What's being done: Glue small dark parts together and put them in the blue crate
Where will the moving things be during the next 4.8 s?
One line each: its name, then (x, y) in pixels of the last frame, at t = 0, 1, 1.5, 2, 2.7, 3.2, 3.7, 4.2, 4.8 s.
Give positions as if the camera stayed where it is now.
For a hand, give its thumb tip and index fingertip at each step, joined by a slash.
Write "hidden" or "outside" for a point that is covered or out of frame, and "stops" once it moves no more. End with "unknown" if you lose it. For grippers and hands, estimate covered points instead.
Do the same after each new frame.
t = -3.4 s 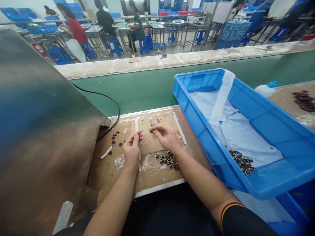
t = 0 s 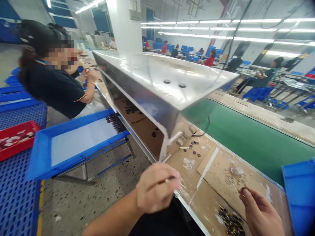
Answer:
small dark part with gold tip: (241, 191) (244, 169) (245, 169) (247, 169) (236, 172) (237, 175) (235, 169) (230, 168) (233, 169)
small dark round disc: hidden (227, 162) (227, 163) (224, 162) (228, 167) (229, 165) (225, 164) (227, 165) (232, 168)
left hand: (174, 185)/(180, 182) (225, 164)/(230, 162) (225, 164)/(231, 163) (226, 163)/(223, 159) (230, 169)/(226, 165) (230, 165)/(226, 165) (226, 163)/(223, 163) (228, 165)/(224, 165) (230, 169)/(230, 166)
right hand: (241, 191)/(242, 186) (248, 172)/(243, 167) (249, 171)/(244, 167) (251, 172)/(246, 168) (242, 173)/(236, 171) (242, 174)/(239, 173) (238, 173)/(234, 168) (234, 172)/(231, 168) (238, 174)/(235, 170)

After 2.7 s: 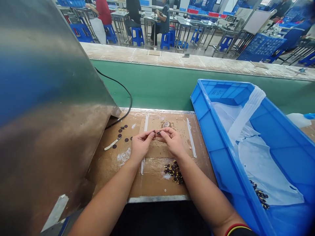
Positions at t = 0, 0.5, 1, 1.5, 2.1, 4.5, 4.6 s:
left hand: (155, 134)/(154, 131) (152, 133)/(151, 133) (149, 132)/(149, 132) (150, 133)/(149, 134) (153, 136)/(154, 131) unknown
right hand: (161, 132)/(160, 132) (162, 134)/(161, 133) (157, 137)/(155, 133) (156, 137)/(154, 134) (158, 137)/(156, 134) (181, 200)/(179, 202) (172, 170)/(169, 170)

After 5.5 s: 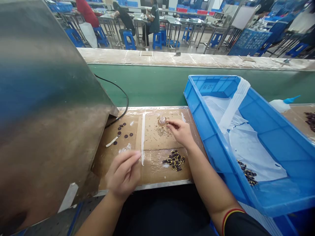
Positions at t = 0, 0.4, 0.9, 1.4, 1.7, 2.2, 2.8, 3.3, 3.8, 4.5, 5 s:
small dark part with gold tip: (168, 123) (164, 116) (161, 116) (163, 116) (163, 116) (165, 116) (157, 126) (159, 126) (157, 126) (154, 128) (154, 129)
left hand: (136, 161)/(137, 158) (148, 130)/(151, 126) (151, 129)/(155, 125) (151, 129)/(154, 125) (151, 129)/(154, 125) (150, 125)/(149, 123) (154, 128)/(153, 125) (154, 129)/(153, 126) (151, 128)/(150, 126) (151, 128)/(149, 128) (153, 131)/(151, 127)
right hand: (168, 125)/(166, 121) (166, 116)/(163, 115) (164, 117)/(160, 115) (165, 116)/(162, 115) (165, 117)/(163, 115) (166, 116)/(166, 116) (159, 127)/(158, 125) (160, 126)/(161, 125) (159, 128)/(158, 127) (157, 129)/(154, 127) (156, 131)/(155, 128)

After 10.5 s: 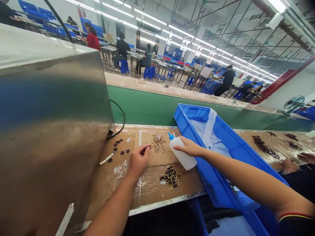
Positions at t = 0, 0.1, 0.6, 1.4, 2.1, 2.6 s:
white glue bottle with blue nozzle: (183, 152) (181, 153) (176, 150) stops
right hand: (174, 147)/(176, 143) (171, 147)/(175, 144) (165, 146)/(168, 143) stops

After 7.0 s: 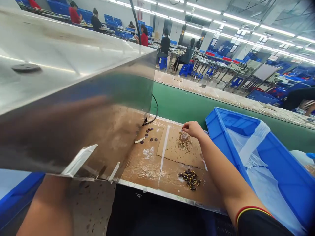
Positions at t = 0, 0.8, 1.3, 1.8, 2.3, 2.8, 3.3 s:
small dark part with gold tip: (183, 130) (180, 134) (180, 133) (190, 125) (194, 140) (196, 133) (187, 140)
right hand: (184, 130)/(183, 130) (183, 134)/(182, 132) (182, 134)/(182, 131) (191, 126)/(190, 125) (196, 140)/(195, 139) (198, 136)/(196, 133) (190, 140)/(188, 139)

